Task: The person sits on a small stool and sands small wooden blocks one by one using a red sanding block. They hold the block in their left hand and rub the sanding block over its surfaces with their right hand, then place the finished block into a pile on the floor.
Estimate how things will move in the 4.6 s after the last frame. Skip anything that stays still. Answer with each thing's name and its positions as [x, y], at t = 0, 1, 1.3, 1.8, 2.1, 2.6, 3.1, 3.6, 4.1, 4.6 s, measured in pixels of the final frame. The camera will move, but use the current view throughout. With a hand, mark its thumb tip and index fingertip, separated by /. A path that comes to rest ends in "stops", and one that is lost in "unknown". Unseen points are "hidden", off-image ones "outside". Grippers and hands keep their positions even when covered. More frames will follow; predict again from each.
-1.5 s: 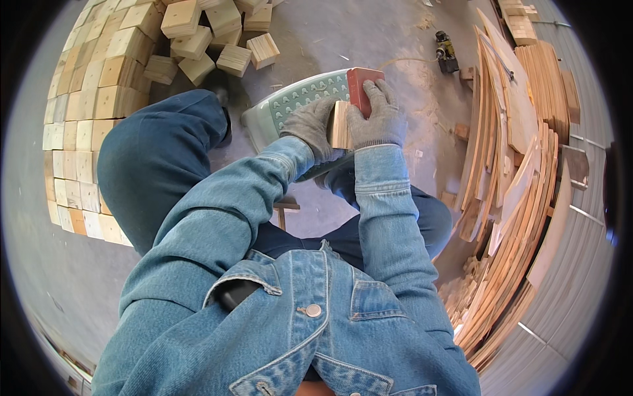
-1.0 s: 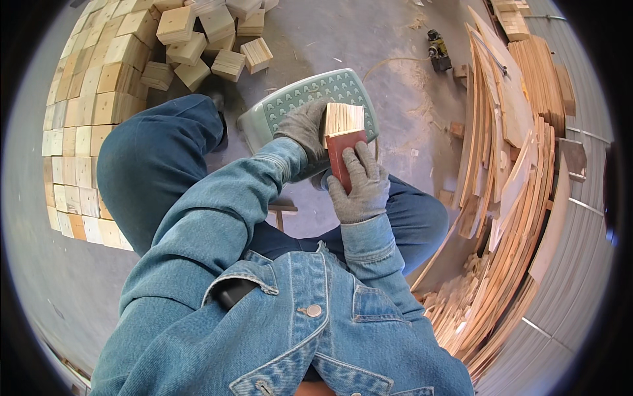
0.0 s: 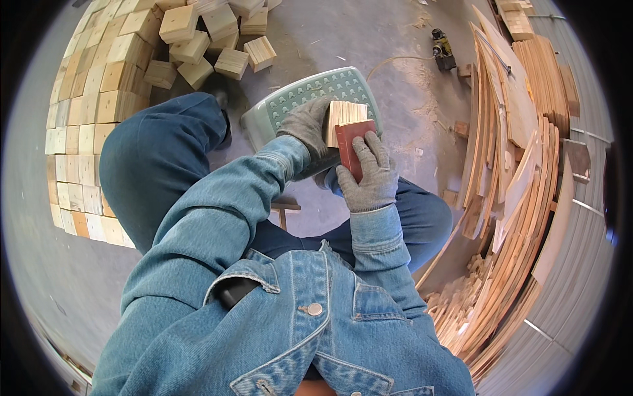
red sanding block: [356, 147] [368, 126] [364, 119] [368, 121] [359, 129] [351, 144] [349, 102] [342, 157] [347, 94] [331, 93]
small wooden block: [346, 122] [337, 121] [335, 119] [329, 104] [324, 114] [323, 116] [324, 120] [337, 119] [332, 122] hidden
left hand: [345, 145]/[332, 102] [333, 151]/[317, 97] [327, 149]/[317, 109] [315, 136]/[308, 106] [314, 138]/[304, 108] [317, 147]/[303, 88] [318, 134]/[312, 94] [327, 134]/[320, 95] [332, 141]/[324, 97] [327, 135]/[319, 96]
right hand: [344, 172]/[358, 140] [362, 141]/[375, 120] [358, 138]/[368, 114] [357, 142]/[369, 118] [351, 149]/[362, 126] [341, 171]/[359, 140] [336, 123]/[348, 96] [330, 182]/[341, 152] [335, 116]/[347, 90] [321, 119]/[331, 90]

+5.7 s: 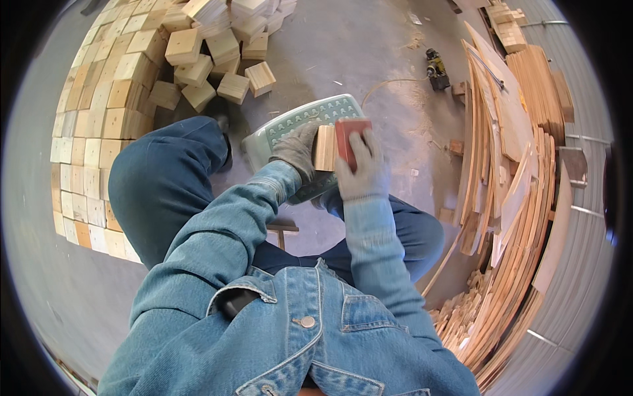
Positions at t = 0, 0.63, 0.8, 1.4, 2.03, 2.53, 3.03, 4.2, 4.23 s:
red sanding block: [353, 143] [361, 109] [362, 142] [360, 107] [349, 153] [368, 150] [355, 149] [340, 186] [341, 182]
left hand: [327, 167]/[319, 124] [330, 169]/[321, 128] [324, 164]/[319, 128] [329, 173]/[320, 128] [325, 167]/[319, 127] [326, 169]/[316, 124] [332, 180]/[318, 130] [324, 164]/[317, 126] [322, 164]/[315, 125]
right hand: [342, 162]/[354, 136] [349, 127]/[362, 106] [348, 160]/[363, 136] [352, 125]/[365, 105] [339, 173]/[349, 147] [360, 154]/[375, 137] [344, 162]/[357, 142] [327, 209]/[342, 180] [327, 206]/[342, 178]

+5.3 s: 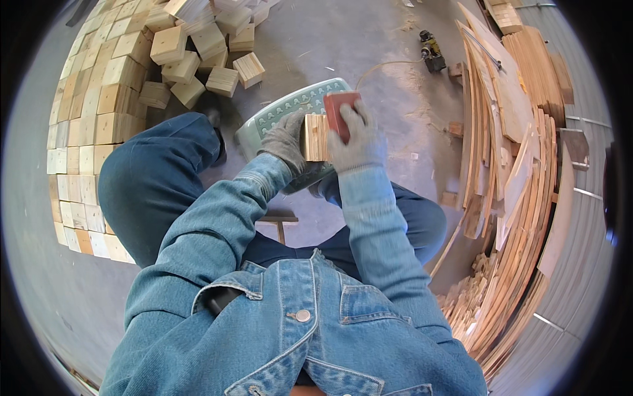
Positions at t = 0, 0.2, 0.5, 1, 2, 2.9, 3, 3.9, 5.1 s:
red sanding block: [342, 113] [346, 93] [337, 170] [347, 89] [327, 132] [327, 142] [333, 167] [338, 159] [335, 105]
right hand: [332, 134]/[343, 108] [333, 114]/[348, 91] [326, 191]/[338, 163] [334, 109]/[348, 85] [315, 155]/[328, 124] [316, 165]/[329, 134] [319, 189]/[330, 159] [322, 181]/[336, 151] [321, 125]/[335, 98]

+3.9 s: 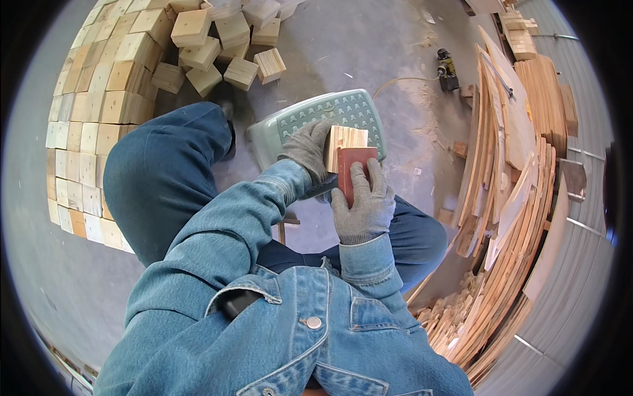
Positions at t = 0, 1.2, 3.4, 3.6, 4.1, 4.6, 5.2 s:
red sanding block: [357, 172] [360, 118] [362, 188] [363, 175] [389, 122] [382, 147] [421, 151]
small wooden block: [346, 145] [341, 147] [347, 146] [348, 146] [352, 148] [359, 144] [384, 91]
left hand: [338, 168]/[332, 123] [341, 168]/[334, 121] [344, 169]/[330, 121] [343, 168]/[333, 122] [342, 165]/[337, 126] [348, 164]/[336, 112] [396, 149]/[376, 53]
right hand: [338, 191]/[356, 163] [343, 136]/[361, 110] [346, 206]/[365, 178] [349, 196]/[365, 169] [376, 132]/[396, 113] [389, 143]/[393, 132] [432, 152]/[432, 142]

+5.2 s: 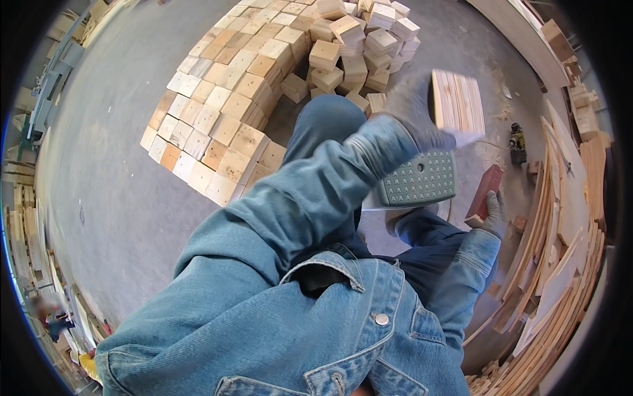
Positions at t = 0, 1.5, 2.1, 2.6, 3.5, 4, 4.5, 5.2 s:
red sanding block: [484, 195] [473, 210] [472, 211] [471, 212] [471, 211] [456, 208] [451, 207] [437, 191]
small wooden block: [457, 106] [252, 202] [250, 199] [249, 199] [259, 187] [259, 187] [259, 187] hidden
left hand: [463, 146]/[455, 90] [250, 211]/[261, 194] [248, 209]/[260, 195] [245, 208]/[257, 194] [265, 222]/[274, 210] [278, 162]/[283, 150] [296, 88]/[291, 64] [324, 64]/[305, 43]
right hand: [492, 195]/[493, 190] [478, 207]/[484, 205] [475, 206]/[482, 204] [474, 207]/[482, 205] [472, 206]/[479, 205] [456, 206]/[466, 202] [450, 208]/[462, 201] [433, 197]/[446, 188]

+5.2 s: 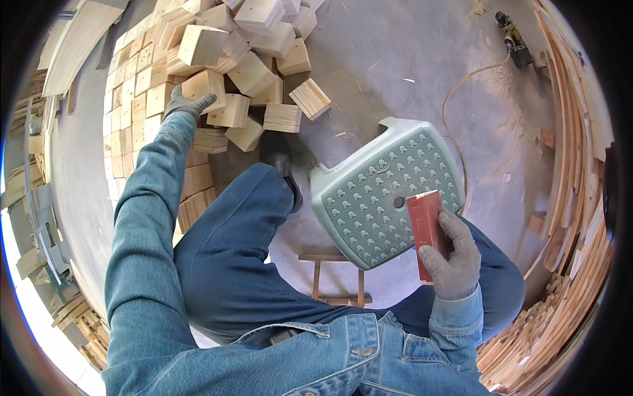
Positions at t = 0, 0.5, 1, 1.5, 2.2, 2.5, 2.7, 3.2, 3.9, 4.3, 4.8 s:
red sanding block: [428, 235] [430, 240] [433, 237] [439, 225] [438, 226] [439, 226] [442, 234] [412, 238] [405, 265] [421, 171] [407, 268]
small wooden block: [204, 91] [210, 102] [299, 144] [390, 190] [383, 198] [383, 186] [388, 187] [404, 204] [410, 197] [405, 201] [411, 199]
left hand: [213, 98]/[179, 87] [207, 104]/[192, 101] [273, 171]/[266, 115] [375, 211]/[371, 170] [366, 238]/[354, 169] [379, 197]/[369, 151] [378, 204]/[372, 154] [401, 236]/[393, 186] [401, 223]/[391, 175] [407, 233]/[395, 176] [404, 228]/[392, 177]
right hand: [422, 253]/[443, 217] [422, 262]/[444, 225] [425, 253]/[449, 223] [432, 240]/[456, 212] [429, 239]/[452, 212] [430, 239]/[453, 212] [429, 248]/[453, 221] [399, 258]/[414, 233] [394, 282]/[406, 259] [408, 199]/[424, 165] [397, 284]/[409, 262]

